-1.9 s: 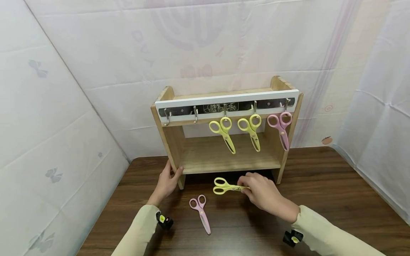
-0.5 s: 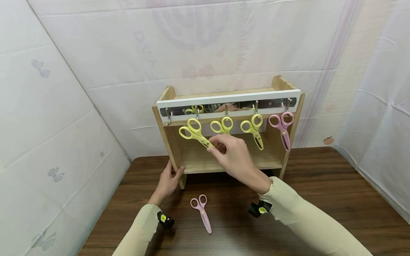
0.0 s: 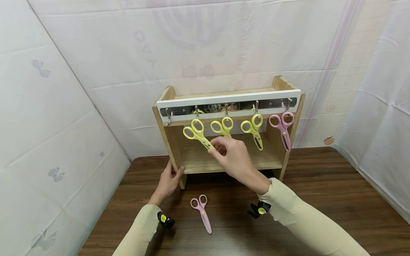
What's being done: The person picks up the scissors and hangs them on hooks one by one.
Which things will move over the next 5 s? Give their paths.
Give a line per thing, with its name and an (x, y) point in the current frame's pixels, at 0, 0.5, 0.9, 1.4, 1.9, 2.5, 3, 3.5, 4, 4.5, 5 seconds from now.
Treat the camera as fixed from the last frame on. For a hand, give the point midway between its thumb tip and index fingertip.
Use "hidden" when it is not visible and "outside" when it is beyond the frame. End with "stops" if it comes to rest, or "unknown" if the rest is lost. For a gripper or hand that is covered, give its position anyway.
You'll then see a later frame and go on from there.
right hand: (203, 148) (204, 149) (204, 151) (202, 155) (202, 155) (202, 155) (205, 163) (199, 204) (196, 217) (200, 220) (204, 220)

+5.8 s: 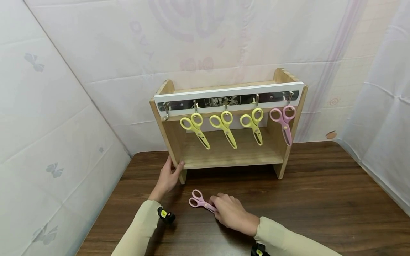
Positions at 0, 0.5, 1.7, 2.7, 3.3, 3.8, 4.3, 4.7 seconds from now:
pink scissors: (204, 203) (205, 203) (201, 186) (178, 152) (174, 138) stops
right hand: (209, 211) (211, 211) (208, 188) (184, 160) (178, 149) stops

